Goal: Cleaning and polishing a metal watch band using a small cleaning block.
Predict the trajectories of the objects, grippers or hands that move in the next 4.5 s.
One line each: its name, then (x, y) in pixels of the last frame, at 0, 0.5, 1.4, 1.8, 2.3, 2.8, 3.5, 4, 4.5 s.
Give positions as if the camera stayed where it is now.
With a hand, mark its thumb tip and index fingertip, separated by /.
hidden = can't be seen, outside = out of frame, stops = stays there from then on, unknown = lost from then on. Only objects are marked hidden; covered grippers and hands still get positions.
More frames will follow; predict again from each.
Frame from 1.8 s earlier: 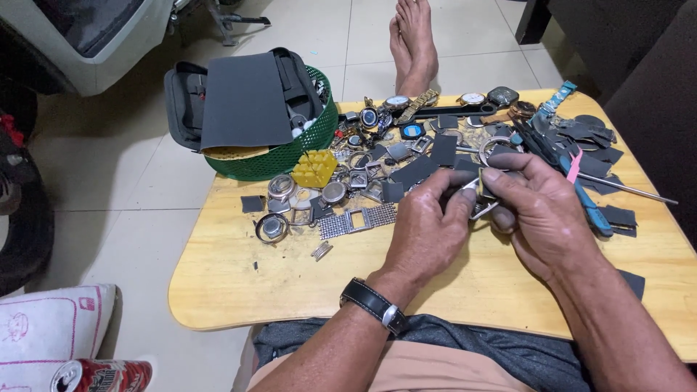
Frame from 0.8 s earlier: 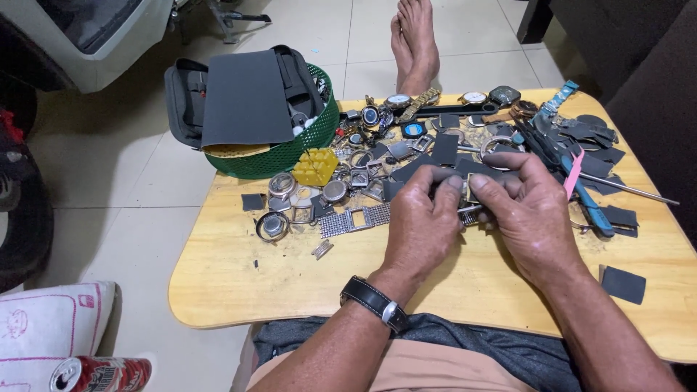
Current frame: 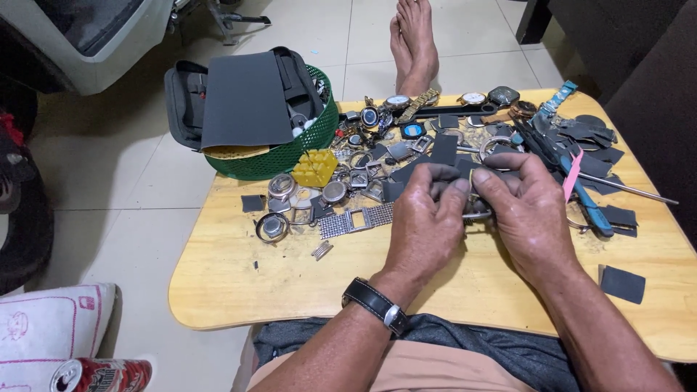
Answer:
square silver watch case: (474, 204) (469, 201) (479, 198) (478, 199) (473, 200) (475, 192) (465, 187) stops
left hand: (462, 190)/(458, 174) (458, 188)/(457, 176) (465, 193)/(465, 168) (464, 190)/(467, 184) (463, 189)/(459, 188) (464, 191)/(459, 167) (454, 187)/(455, 168) (457, 187)/(450, 180) (456, 188)/(442, 157)

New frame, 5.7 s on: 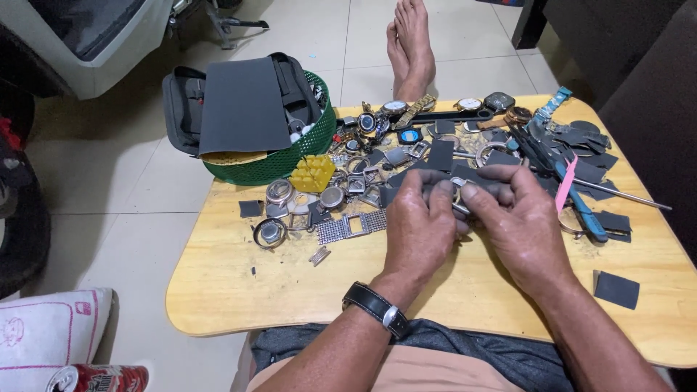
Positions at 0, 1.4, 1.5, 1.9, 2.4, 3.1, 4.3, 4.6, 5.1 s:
square silver watch case: (461, 197) (471, 207) (467, 204) (470, 214) (476, 213) (475, 211) (471, 210) (468, 206) (476, 206)
small folded sandpaper piece: (458, 195) (468, 190) (465, 198) (464, 196) (472, 185) (468, 187) (472, 186) (466, 194) (478, 184)
left hand: (450, 190)/(446, 178) (456, 195)/(464, 187) (453, 190)/(461, 187) (451, 193)/(452, 182) (460, 190)/(454, 177) (460, 197)/(461, 182) (457, 199)/(453, 175) (453, 196)/(452, 173) (461, 201)/(468, 185)
right hand: (470, 196)/(478, 174) (482, 187)/(492, 165) (480, 193)/(487, 166) (480, 193)/(480, 174) (482, 183)/(487, 167) (480, 182)/(481, 169) (481, 183)/(491, 166) (477, 192)/(485, 169) (487, 181)/(496, 169)

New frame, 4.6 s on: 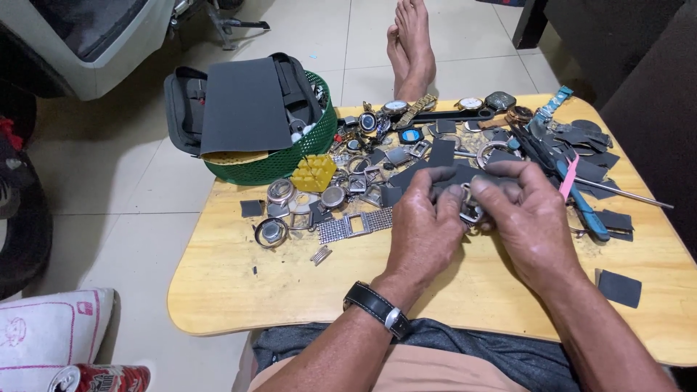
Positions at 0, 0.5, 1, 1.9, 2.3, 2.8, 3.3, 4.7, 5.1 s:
small folded sandpaper piece: (468, 193) (480, 182) (469, 191) (477, 187) (478, 184) (483, 185) (476, 183) (480, 190) (474, 191)
left hand: (455, 195)/(454, 171) (463, 199)/(470, 184) (460, 194)/(460, 179) (456, 199)/(448, 163) (459, 198)/(464, 175) (466, 198)/(466, 187) (468, 198)/(466, 191) (467, 199)/(468, 185) (463, 196)/(457, 165)
right hand: (479, 190)/(487, 167) (489, 180)/(499, 167) (480, 193)/(488, 164) (485, 189)/(498, 167) (487, 181)/(485, 168) (492, 182)/(500, 164) (486, 186)/(490, 166) (493, 184)/(499, 164) (485, 191)/(493, 167)

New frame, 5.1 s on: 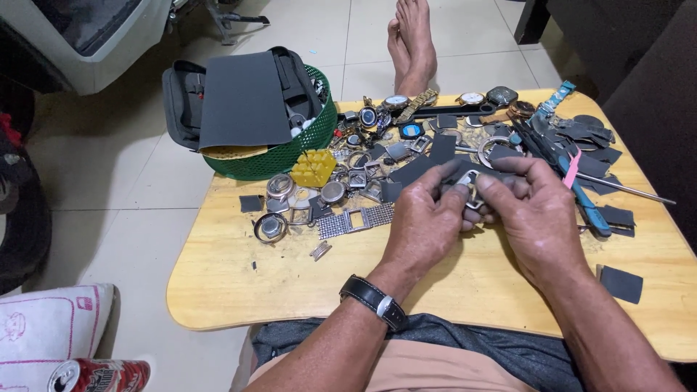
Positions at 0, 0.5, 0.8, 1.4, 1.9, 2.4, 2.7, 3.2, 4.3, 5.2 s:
small folded sandpaper piece: (475, 186) (492, 175) (489, 175) (481, 184) (468, 188) (487, 174) (485, 174) (475, 186) (483, 183) (476, 187)
left hand: (464, 192)/(458, 160) (465, 197)/(473, 180) (465, 196)/(469, 180) (467, 191)/(462, 179) (461, 187)/(454, 176) (469, 191)/(468, 182) (467, 189)/(469, 182) (459, 187)/(457, 177) (467, 190)/(469, 184) (460, 184)/(452, 176)
right hand: (486, 186)/(494, 163) (504, 172)/(513, 157) (495, 174)/(505, 159) (492, 180)/(501, 160) (480, 190)/(487, 162) (498, 171)/(498, 159) (496, 169)/(498, 156) (491, 183)/(490, 161) (495, 181)/(498, 163) (488, 188)/(498, 164)

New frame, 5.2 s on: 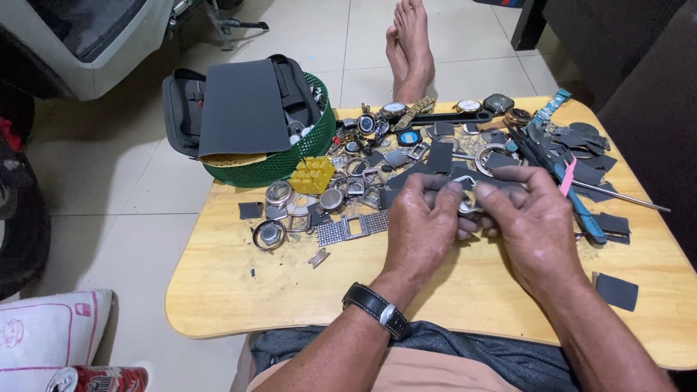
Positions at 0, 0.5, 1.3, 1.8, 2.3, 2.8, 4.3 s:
square silver watch case: (466, 195) (466, 194) (479, 205) (474, 201) (473, 203) (474, 204) (472, 196)
left hand: (457, 191)/(450, 183) (457, 193)/(457, 178) (462, 199)/(470, 195) (458, 199)/(453, 171) (460, 198)/(457, 187) stops

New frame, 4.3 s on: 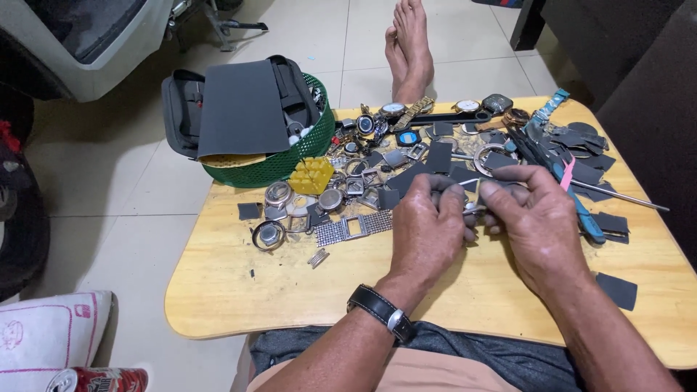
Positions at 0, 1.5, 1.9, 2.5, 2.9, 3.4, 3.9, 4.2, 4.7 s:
left hand: (461, 194)/(458, 188) (461, 200)/(472, 190) (463, 201)/(466, 186) (464, 201)/(472, 188) (460, 197)/(470, 184) (455, 198)/(464, 182) (452, 197)/(454, 187) stops

